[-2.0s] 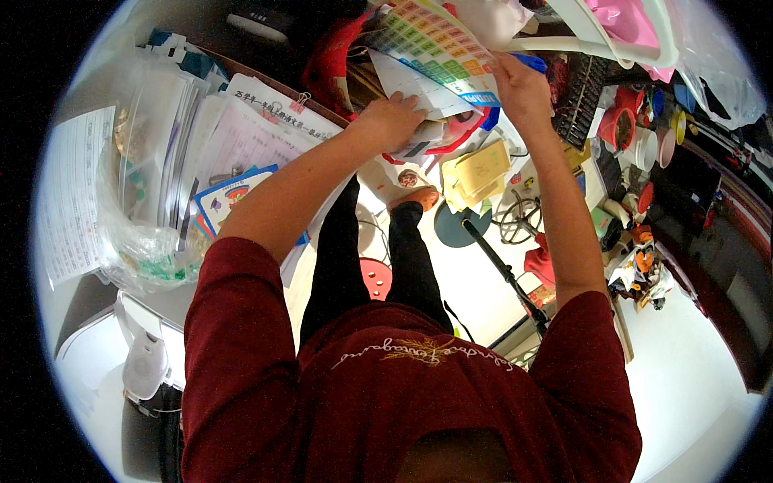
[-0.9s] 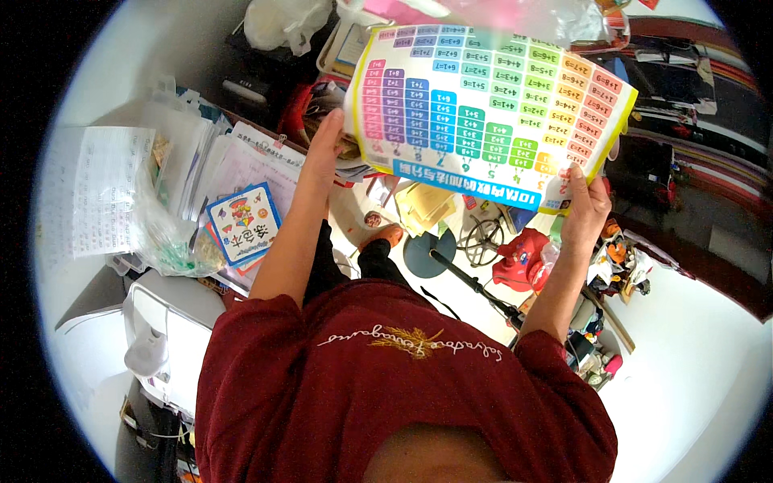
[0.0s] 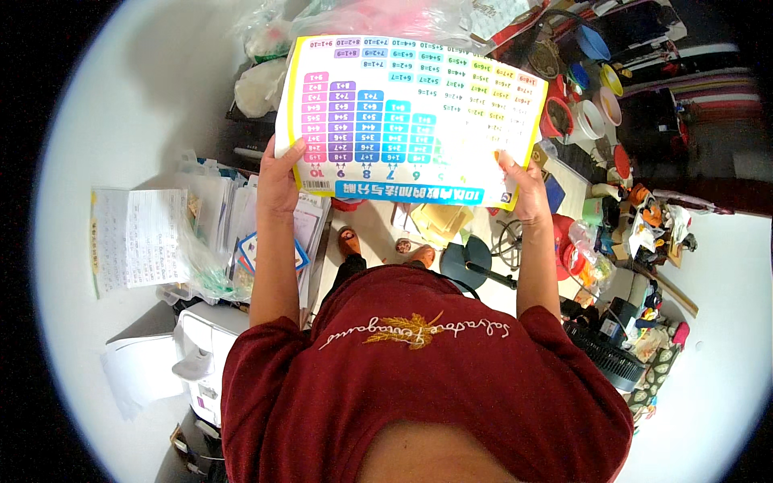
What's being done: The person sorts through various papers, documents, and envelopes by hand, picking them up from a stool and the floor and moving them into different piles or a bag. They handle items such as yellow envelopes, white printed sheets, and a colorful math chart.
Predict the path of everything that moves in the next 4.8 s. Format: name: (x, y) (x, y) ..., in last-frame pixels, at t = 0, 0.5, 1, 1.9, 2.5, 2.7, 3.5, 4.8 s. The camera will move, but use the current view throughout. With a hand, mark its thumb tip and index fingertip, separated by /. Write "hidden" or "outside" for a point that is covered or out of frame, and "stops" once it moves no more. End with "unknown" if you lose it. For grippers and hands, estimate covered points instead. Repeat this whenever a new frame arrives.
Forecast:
colorful math chart: (413, 121) (440, 126) (416, 138) (462, 168) (500, 188) (508, 186) (547, 160) (227, 147)
left hand: (301, 142)/(300, 126) (343, 178)/(343, 164) (318, 115)/(314, 86) (396, 106)/(389, 88) (378, 116)/(374, 103) (380, 129)/(383, 118) (402, 144)/(386, 95) (138, 225)/(142, 177)
right hand: (504, 158)/(500, 148) (520, 165)/(516, 156) (490, 186)/(480, 182) (532, 175)/(527, 169) (613, 186)/(605, 184) (620, 188)/(613, 186) (682, 118)/(676, 87) (372, 66)/(372, 59)

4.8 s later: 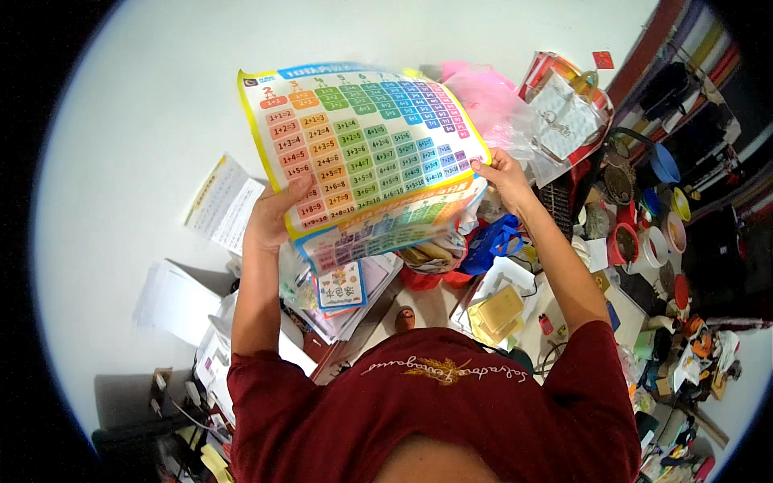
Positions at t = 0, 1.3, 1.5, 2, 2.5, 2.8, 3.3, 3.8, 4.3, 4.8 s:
colorful math chart: (372, 175) (359, 130) (343, 126) (295, 136) (265, 137) (213, 140) (211, 170) (237, 187) stops
left hand: (301, 180)/(311, 158) (291, 197)/(290, 181) (262, 185)/(262, 171) (222, 186)/(222, 180) (193, 186)/(190, 183) (115, 177)/(116, 176) (152, 221)/(153, 218) (189, 227)/(188, 227) (195, 229)/(191, 233) (207, 253)/(192, 268)
right hand: (474, 161)/(474, 157) (467, 136)/(469, 125) (451, 126)/(450, 110) (394, 90)/(393, 83) (440, 155)/(438, 146) (441, 165)/(437, 161) (420, 191)/(417, 190) (423, 204)/(421, 204) (426, 222)/(424, 224) (441, 246)/(438, 248)

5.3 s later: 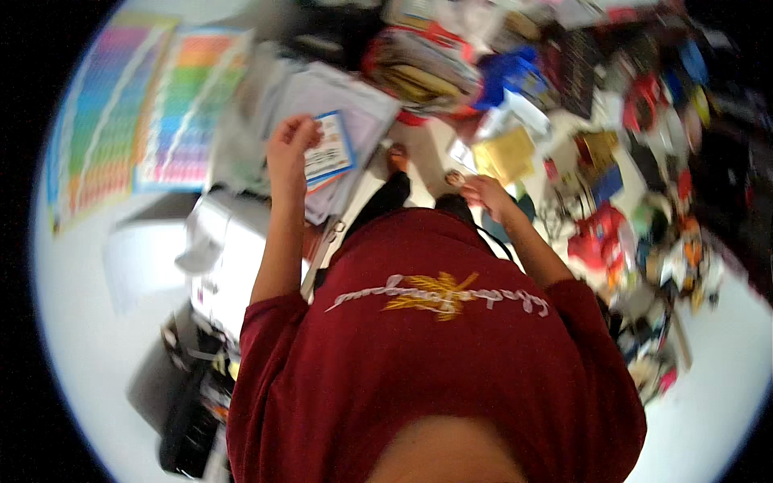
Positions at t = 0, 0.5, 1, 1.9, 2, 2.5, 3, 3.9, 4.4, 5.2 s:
tan exercise notebook: (505, 153) (505, 153) (505, 153) (501, 151) (500, 153) (488, 148) (488, 147) (485, 158) (483, 176) (483, 176)
red round stool: hidden hidden (406, 264) (406, 264) (406, 264) (406, 264) (406, 264) (415, 264) (427, 255) (425, 241)
left hand: (311, 122)/(311, 120) (425, 197)/(429, 196) (454, 182)/(454, 182) (489, 151)/(487, 147) (488, 153)/(487, 148) (471, 150)/(473, 144) (470, 154)/(469, 145) (468, 148)/(468, 144) (464, 149)/(468, 145) (443, 157)/(449, 155)
right hand: (468, 180)/(464, 179) (474, 202)/(467, 211) (492, 210)/(487, 211) (501, 168)/(502, 172) (501, 168)/(501, 171) (498, 183)/(505, 185) (504, 175)/(506, 177) (410, 265)/(409, 260) (404, 253)/(402, 254) (423, 221)/(430, 213)

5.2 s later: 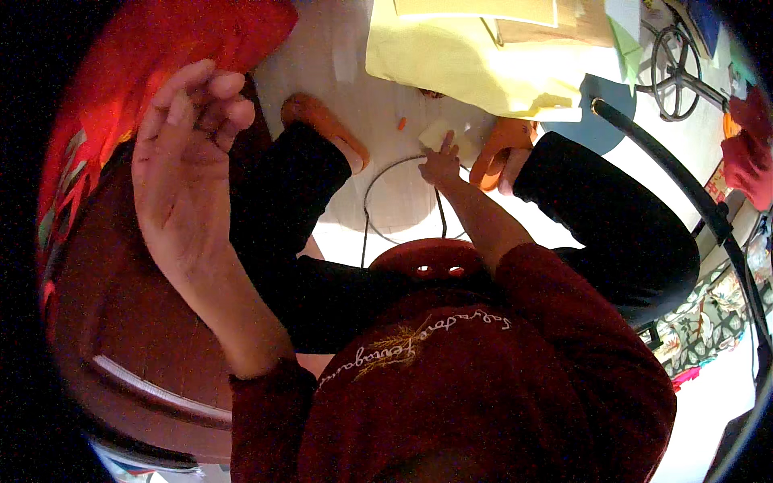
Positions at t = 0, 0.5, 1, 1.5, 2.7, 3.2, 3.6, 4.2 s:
tan exercise notebook: (477, 10) (477, 10) (477, 10) (477, 10) outside outside (277, 77) (278, 153)
small tan paper piece: (442, 138) (417, 147) hidden hidden hidden hidden hidden hidden
left hand: (168, 114)/(203, 66) (150, 145)/(186, 91) (111, 178)/(114, 154) (100, 148)/(106, 122) outside outside (166, 1)/outside outside
right hand: (421, 165)/(427, 143) (431, 145)/(434, 122) unknown

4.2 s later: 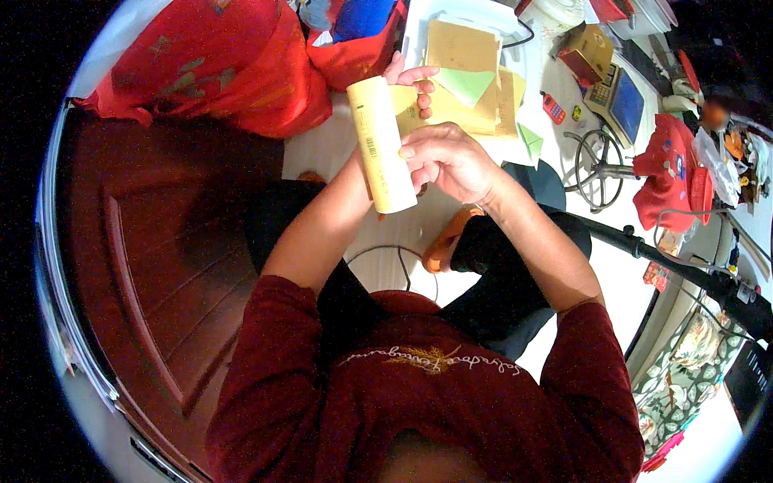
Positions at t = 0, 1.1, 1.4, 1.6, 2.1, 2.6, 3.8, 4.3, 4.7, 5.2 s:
tan exercise notebook: (384, 142) (366, 168) (364, 161) (367, 159) (361, 161) (364, 153) (336, 166) (334, 165) (337, 160) (344, 159)
left hand: (394, 54)/(437, 73) (389, 53)/(436, 67) (383, 51)/(434, 65) (383, 50)/(434, 64) (367, 56)/(408, 65) (370, 67)/(406, 76) (350, 59)/(367, 92) (352, 60)/(368, 90) (354, 57)/(372, 86) (350, 54)/(368, 83)
right hand: (408, 146)/(394, 153) (421, 179)/(415, 180) (425, 166)/(417, 165) (427, 163)/(419, 163) (399, 197)/(388, 133) (408, 168)/(383, 128) (454, 118)/(470, 82) (458, 111)/(478, 76) (464, 114)/(468, 84) (480, 105)/(473, 83)

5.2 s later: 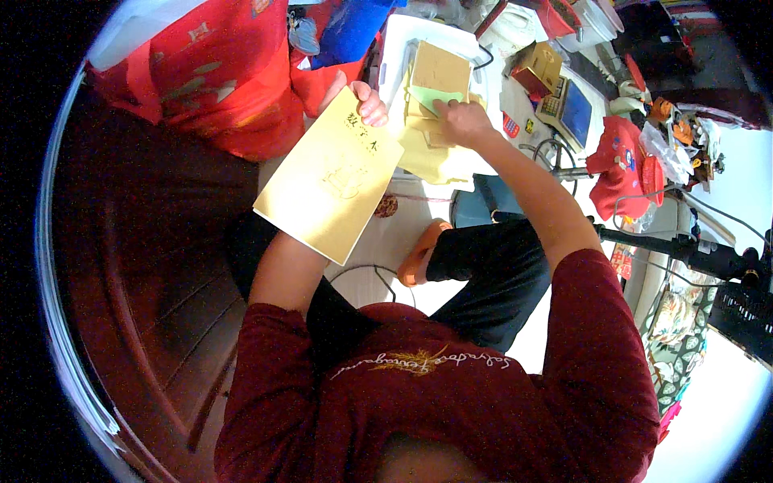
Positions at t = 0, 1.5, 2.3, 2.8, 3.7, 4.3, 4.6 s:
tan exercise notebook: (330, 175) (343, 147) (368, 129) outside outside stops
yellow paper envelope with green flap and flower: (437, 87) (350, 182) (412, 121) outside hidden hidden hidden
left hand: (342, 73)/(362, 100) (332, 70)/(382, 70) (374, 93)/(395, 62) (329, 59)/(370, 43) (328, 77)/(342, 75) (341, 82)/(353, 82) (344, 76)/(355, 72)
right hand: (447, 123)/(441, 104) (391, 137)/(389, 130) (440, 60)/(451, 48) outside (440, 97)/(465, 71) (437, 89)/(447, 75) (463, 74)/(455, 69)

